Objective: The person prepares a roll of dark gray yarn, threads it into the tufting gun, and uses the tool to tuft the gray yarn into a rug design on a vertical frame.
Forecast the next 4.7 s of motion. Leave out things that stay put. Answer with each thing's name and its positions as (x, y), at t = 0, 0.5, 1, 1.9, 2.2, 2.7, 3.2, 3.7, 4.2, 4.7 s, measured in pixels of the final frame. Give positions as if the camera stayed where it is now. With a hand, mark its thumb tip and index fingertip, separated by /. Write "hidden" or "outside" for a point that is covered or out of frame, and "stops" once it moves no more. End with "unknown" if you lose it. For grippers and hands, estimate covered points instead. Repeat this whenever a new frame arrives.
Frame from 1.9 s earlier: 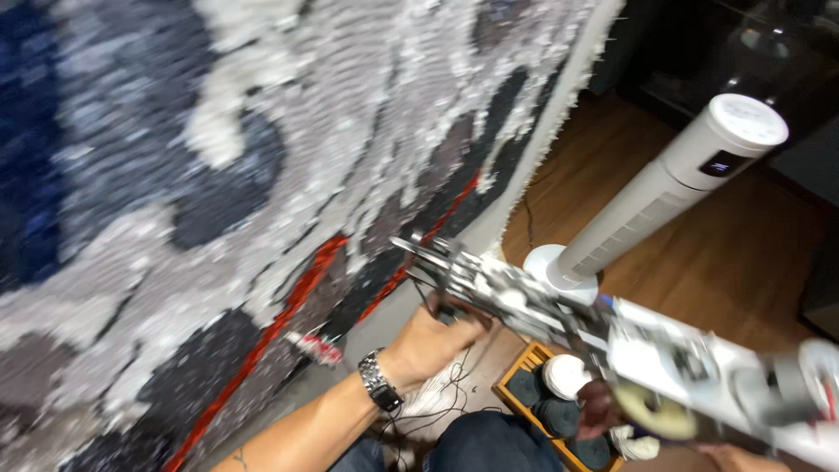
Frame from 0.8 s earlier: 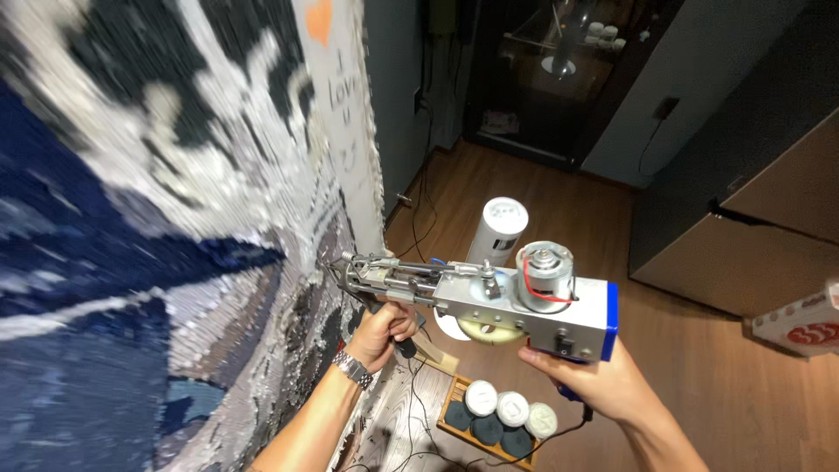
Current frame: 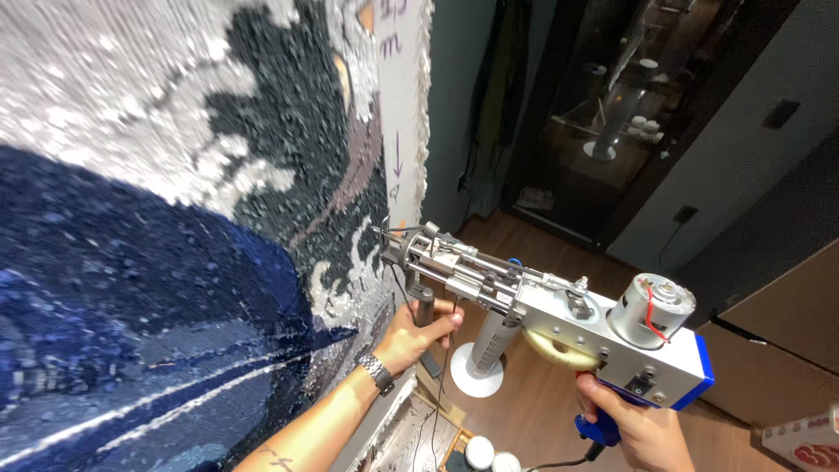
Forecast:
silver and blue tufting gun: (574, 321) (596, 293) (631, 260) (645, 224) (660, 218) (656, 214) (671, 210) (672, 171) (651, 131) (631, 122)
left hand: (461, 322)/(463, 314) (471, 334)/(469, 337) (490, 347)/(488, 346) (505, 339)/(504, 321) (497, 268)/(493, 228) (526, 212)/(528, 212) (539, 213)/(539, 213) (545, 196)/(542, 185) (532, 166)/(529, 158) (522, 161)/(520, 157)
right hand: (582, 376)/(588, 377) (604, 345)/(616, 364) (643, 317)/(646, 318) (662, 284)/(659, 271) (677, 282)/(676, 272) (675, 272)/(677, 259) (689, 271)/(686, 258) (690, 232)/(693, 224) (671, 184)/(688, 177) (655, 172)/(667, 165)

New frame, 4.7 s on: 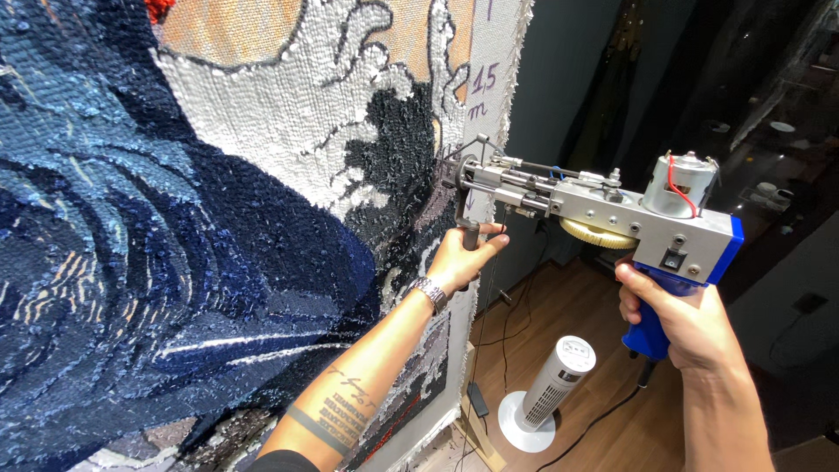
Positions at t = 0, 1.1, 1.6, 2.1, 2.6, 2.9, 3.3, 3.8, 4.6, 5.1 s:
silver and blue tufting gun: (604, 214) (574, 201) (579, 190) (584, 176) (597, 180) (615, 188) (649, 199) (622, 212) (591, 204) (568, 203)
left hand: (503, 238)/(504, 231) (489, 223)/(484, 219) (491, 216)/(460, 226) (490, 196)/(484, 177) (496, 193)/(503, 195) (508, 204)/(510, 209) (531, 212)/(531, 220) (522, 236)/(523, 232) (505, 231)/(504, 227) (482, 223)/(480, 211)
right hand: (621, 270)/(634, 262) (586, 254)/(598, 257) (591, 244)/(607, 241) (598, 228)/(612, 224) (610, 234)/(611, 227) (626, 244)/(626, 235) (660, 258)/(655, 252) (638, 268)/(644, 258) (605, 260)/(609, 254) (580, 251)/(585, 256)

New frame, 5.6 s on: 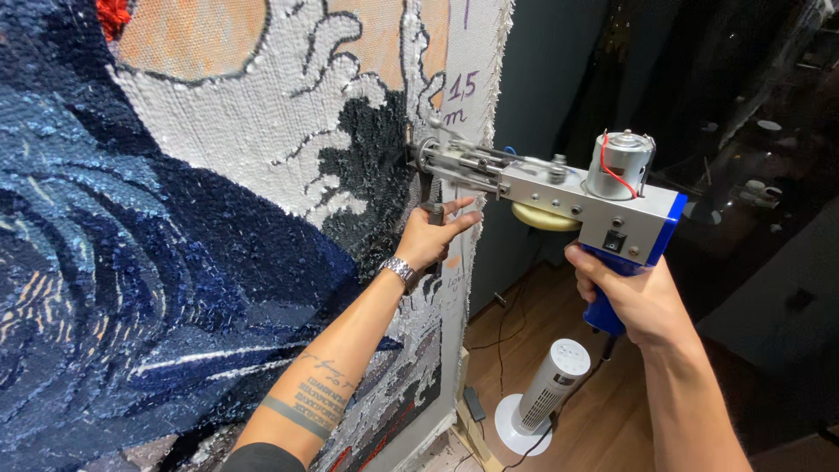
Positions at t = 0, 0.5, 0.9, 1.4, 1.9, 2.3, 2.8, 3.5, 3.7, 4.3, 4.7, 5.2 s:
silver and blue tufting gun: (557, 199) (560, 184) (564, 183) (616, 197) (611, 215) (592, 217) (569, 208) (565, 199) (569, 191) (583, 190) (616, 198) (624, 210)
left hand: (473, 217)/(466, 202) (474, 202)/(446, 209) (474, 199)/(478, 182) (511, 212)/(512, 218) (512, 236)/(513, 239) (501, 241)/(504, 243) (486, 233)/(490, 233) (482, 217)/(483, 207) (480, 209)/(483, 197) (486, 203)/(492, 192) (503, 210)/(507, 216) (514, 229)/(515, 241)
right hand: (568, 252)/(575, 253) (572, 235)/(584, 233) (578, 235)/(584, 231) (628, 255)/(634, 247) (629, 276)/(639, 262) (610, 273)/(615, 265) (584, 263)/(588, 261) (577, 255)/(592, 249) (577, 246)/(592, 241) (596, 243)/(593, 237) (626, 256)/(618, 247) (638, 270)/(641, 255)

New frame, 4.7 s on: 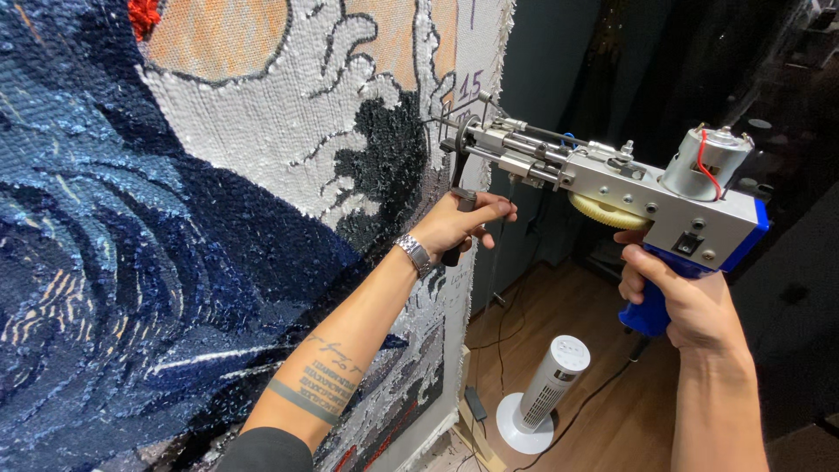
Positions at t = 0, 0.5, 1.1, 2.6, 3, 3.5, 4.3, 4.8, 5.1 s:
silver and blue tufting gun: (619, 194) (627, 205) (602, 217) (559, 213) (560, 204) (564, 188) (585, 200) (618, 209) (636, 213)
left hand: (508, 206)/(512, 212) (519, 225)/(520, 236) (508, 244)/(509, 248) (482, 227)/(481, 218) (478, 218)/(475, 203) (479, 200)/(475, 186) (486, 207)/(502, 194) (511, 217)/(521, 222) (519, 225)/(526, 229)
right hand: (629, 249)/(621, 241) (641, 263)/(643, 248) (616, 272)/(627, 256) (570, 256)/(581, 267) (571, 248)/(575, 265) (573, 234)/(576, 251) (597, 250)/(599, 246) (628, 260)/(634, 255) (645, 266)/(644, 256)

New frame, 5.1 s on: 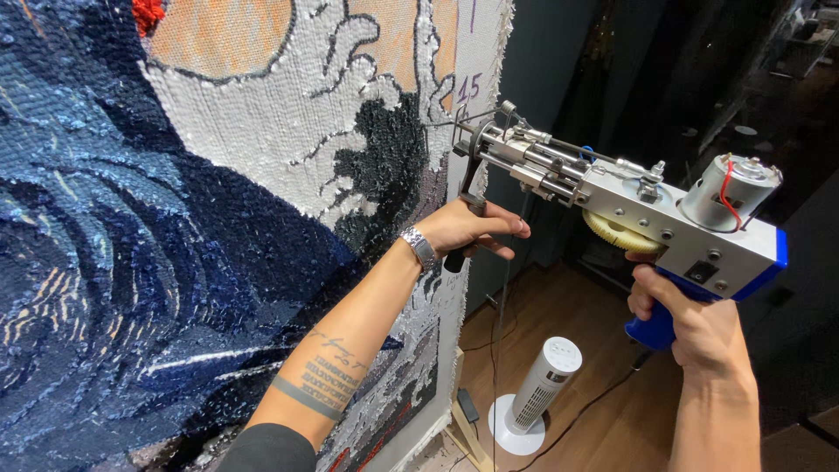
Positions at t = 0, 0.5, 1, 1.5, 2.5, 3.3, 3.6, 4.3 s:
silver and blue tufting gun: (632, 215) (652, 218) (601, 230) (584, 223) (546, 214) (558, 203) (555, 198) (592, 218)
left hand: (516, 226)/(523, 230) (529, 229)/(535, 234) (504, 251)/(510, 252) (496, 244)/(501, 244) (479, 227)/(475, 218) (484, 214)/(481, 201) (475, 209)/(475, 195) (497, 226)/(502, 228)
right hand: (640, 267)/(639, 257) (658, 277)/(663, 259) (615, 279)/(616, 269) (597, 272)/(604, 260) (558, 258)/(562, 264) (568, 246)/(572, 258) (563, 241)/(565, 255) (603, 271)/(602, 264)

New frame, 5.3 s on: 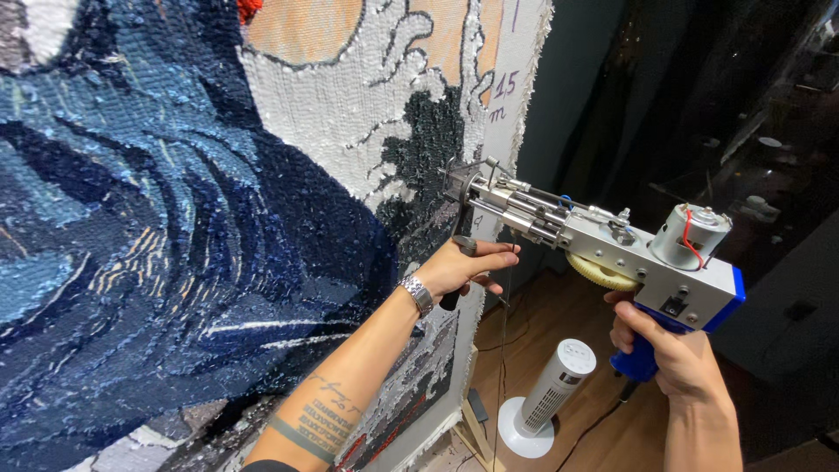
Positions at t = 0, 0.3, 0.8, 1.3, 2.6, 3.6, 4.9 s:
silver and blue tufting gun: (611, 256) (579, 256) (524, 267) (475, 300) (206, 407) (170, 445) (445, 363)
left hand: (512, 260)/(518, 252) (479, 266)/(486, 258) (419, 287)/(428, 279) (358, 324)/(373, 306) outside outside (340, 410)/(350, 410)
right hand: (622, 306)/(622, 292) (593, 307)/(591, 299) (544, 328)/(537, 314) (502, 358)/(489, 343) (279, 422)/(278, 422) (267, 433)/(252, 434) (490, 407)/(497, 375)

